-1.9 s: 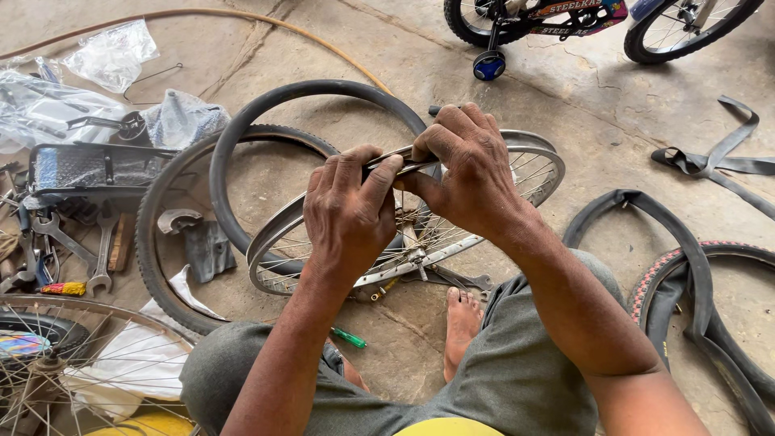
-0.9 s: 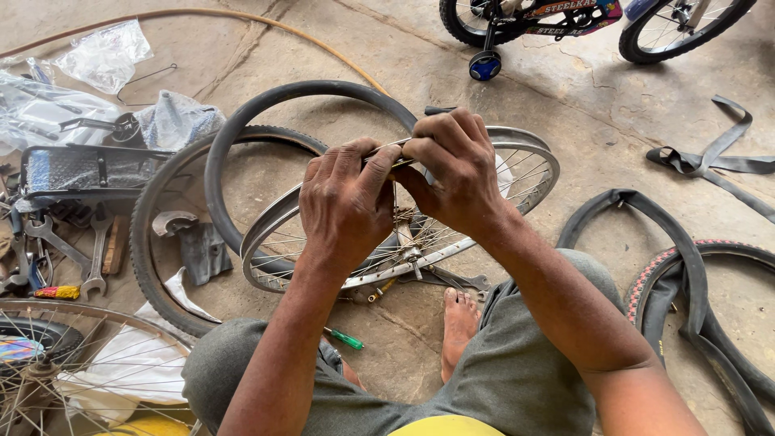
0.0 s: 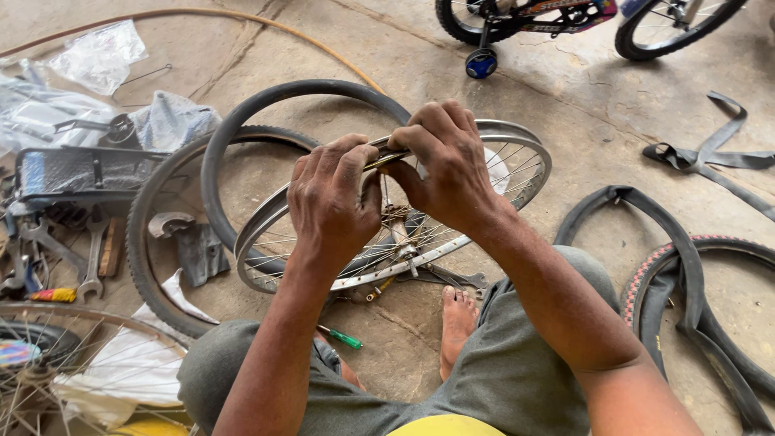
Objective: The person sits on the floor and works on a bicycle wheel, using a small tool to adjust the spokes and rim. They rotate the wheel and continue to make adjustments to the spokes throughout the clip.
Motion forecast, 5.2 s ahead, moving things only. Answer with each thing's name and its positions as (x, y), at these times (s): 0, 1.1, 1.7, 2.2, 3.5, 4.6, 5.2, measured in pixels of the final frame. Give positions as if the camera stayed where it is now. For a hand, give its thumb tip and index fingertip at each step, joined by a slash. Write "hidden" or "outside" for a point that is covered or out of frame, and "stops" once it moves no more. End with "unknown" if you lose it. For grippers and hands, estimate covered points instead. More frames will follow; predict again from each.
silver spoked bicycle wheel: (395, 212) (370, 221) (390, 234) (384, 234) (344, 233) (340, 236) (365, 251)
thin dark rubber rim strip: (385, 153) (354, 163) (381, 166) (353, 181) (347, 334) (522, 235) (448, 274)
left hand: (375, 173)/(370, 147) (336, 177)/(334, 165) (383, 207)/(370, 171) (344, 169)/(336, 182) (295, 172)/(262, 167) (283, 193)/(248, 153) (335, 231)/(311, 193)
right hand: (377, 164)/(399, 146) (353, 174)/(357, 141) (379, 180)/(406, 169) (363, 186)/(369, 176) (402, 302)/(381, 306) (611, 120)/(607, 109) (470, 173)/(474, 163)

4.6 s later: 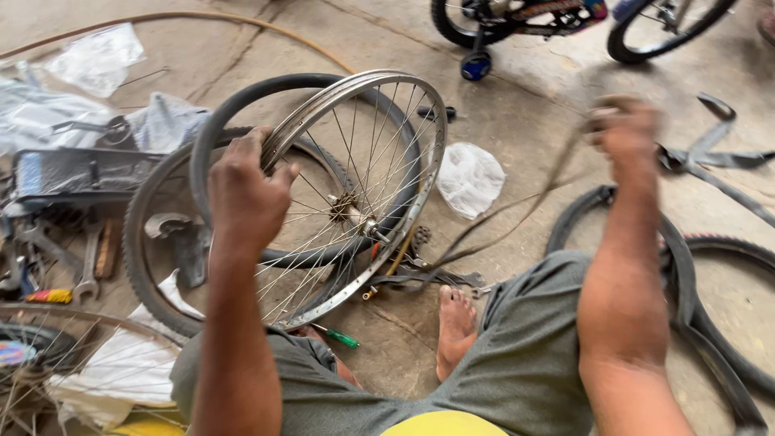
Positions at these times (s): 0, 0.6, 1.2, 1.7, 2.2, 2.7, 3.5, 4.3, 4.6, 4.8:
silver spoked bicycle wheel: (348, 206) (371, 218) (391, 221) (408, 175) (391, 167) (419, 185) (388, 179) (387, 202) (394, 205) (405, 210)
thin dark rubber rim strip: (515, 212) (444, 248) stops
left hand: (297, 165)/(266, 126) (344, 198)/(323, 163) (378, 210)/(360, 185) (394, 197)/(361, 167) (356, 173)/(338, 154) (396, 213)/(371, 193) (373, 180)/(347, 175) (370, 228)/(344, 226) (375, 240)/(347, 235) (386, 252)/(362, 243)
right hand: (595, 106)/(592, 96) (467, 156)/(470, 148) (469, 122)/(453, 137) (388, 166)/(389, 175) (474, 122)/(473, 121) (459, 130)/(438, 147) (371, 227)/(378, 221) (444, 154)/(431, 163) (439, 140)/(424, 154) (452, 138)/(433, 153)

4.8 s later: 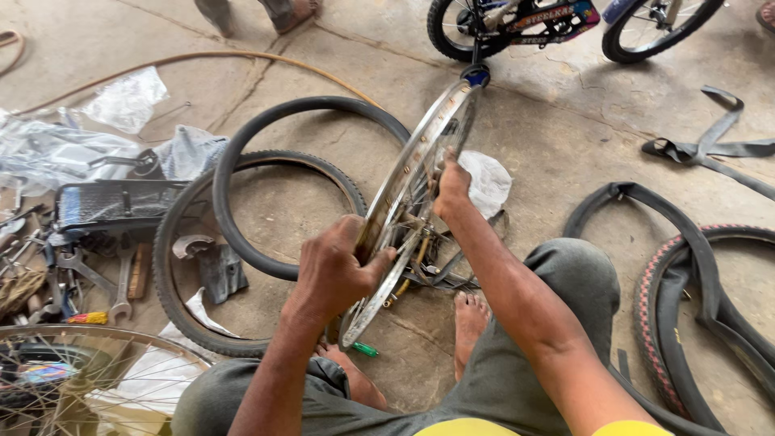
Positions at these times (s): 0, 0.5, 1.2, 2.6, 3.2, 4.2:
silver spoked bicycle wheel: (408, 214) (410, 169) (383, 176) (398, 198) (389, 173) (403, 188)
left hand: (390, 253)/(367, 245) (370, 217)/(349, 210) (366, 194)/(347, 187) (364, 234)/(346, 206) (366, 203)/(353, 195) (394, 208)/(374, 202)
right hand: (451, 144)/(434, 160) (409, 152)/(404, 173) (377, 189)/(373, 198) (435, 127)/(419, 144) (370, 197)/(369, 196) (438, 150)/(434, 160)

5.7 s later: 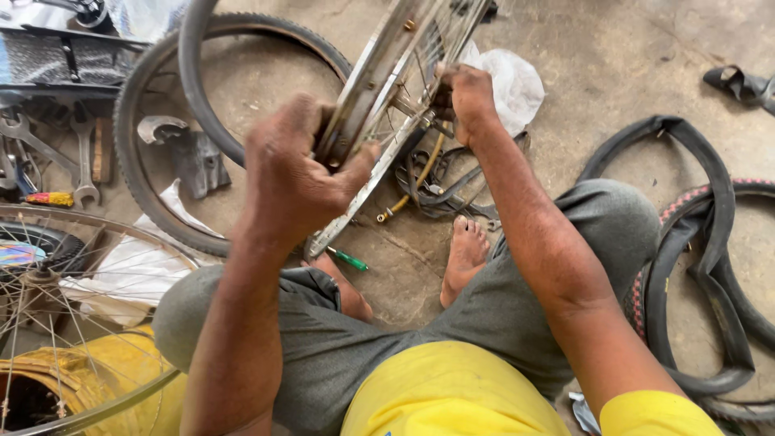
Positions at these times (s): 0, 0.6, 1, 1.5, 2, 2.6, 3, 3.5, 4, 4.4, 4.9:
silver spoked bicycle wheel: (397, 97) (423, 78) (403, 66) (381, 66) (402, 104) (422, 115) (415, 124) (404, 124) (405, 106) (409, 105) (407, 122)
left hand: (374, 142)/(338, 132) (373, 110)/(346, 85) (314, 82)/(290, 55) (324, 99)/(291, 76) (412, 156)/(380, 70) (435, 160)/(399, 83) (434, 165)/(390, 77) (433, 151)/(389, 66) (458, 100)/(396, 29) (462, 98)/(414, 37) (443, 157)/(384, 63)
right hand: (441, 64)/(432, 64) (477, 55)/(465, 73) (446, 31)/(437, 49) (422, 32)/(412, 52) (461, 47)/(459, 51) (443, 78)/(433, 72) (422, 104)/(414, 90) (423, 100)/(416, 88) (424, 60)/(419, 51) (436, 58)/(424, 42) (424, 105)/(417, 101)

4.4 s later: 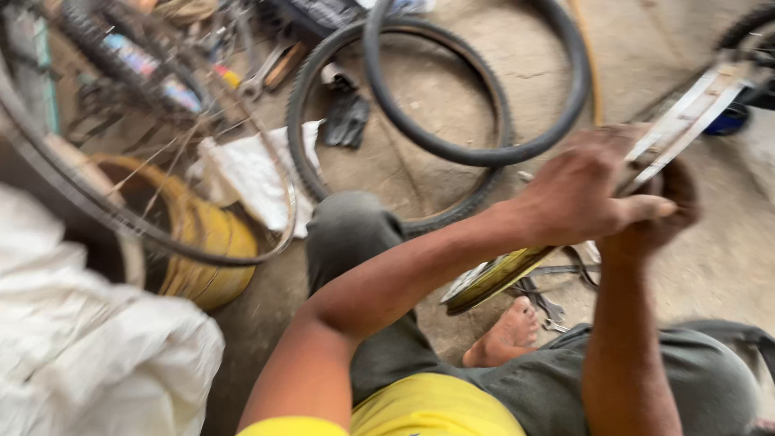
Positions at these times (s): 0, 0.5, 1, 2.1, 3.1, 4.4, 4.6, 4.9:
silver spoked bicycle wheel: (602, 188) (604, 200) (622, 202) (632, 211) (655, 185) (589, 102) (588, 46) (603, 84)
left hand: (674, 211)/(653, 139) (630, 248)/(633, 145) (642, 260)/(652, 158) (616, 256)/(637, 179) (620, 231)/(648, 164) (589, 131)/(581, 77) (563, 86)/(544, 44) (570, 127)/(565, 100)
right hand: (654, 165)/(650, 147) (618, 195)/(617, 189) (629, 202)/(636, 198) (681, 204)/(660, 180) (705, 164)/(681, 151) (546, 242)/(549, 217) (512, 277)/(506, 261) (498, 291)/(501, 292)

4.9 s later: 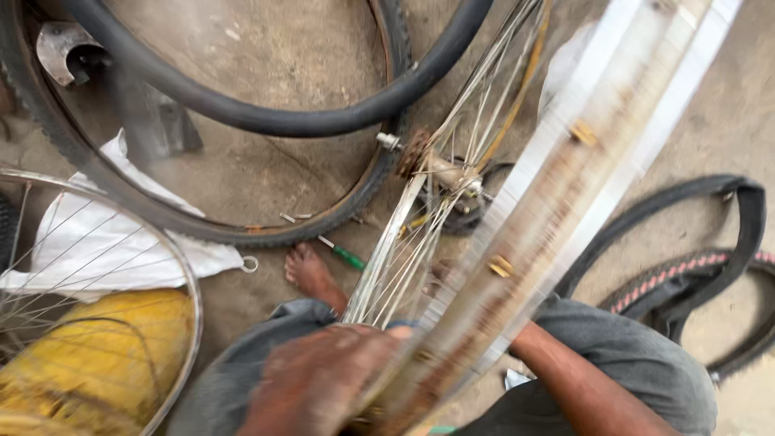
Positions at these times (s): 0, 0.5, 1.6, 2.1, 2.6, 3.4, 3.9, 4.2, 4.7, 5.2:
silver spoked bicycle wheel: (478, 182) (470, 245) hidden hidden hidden hidden hidden hidden hidden hidden
left hand: (412, 408)/(404, 314) outside/(399, 403) unknown
right hand: (433, 293)/(438, 282) (392, 361)/(397, 342) unknown

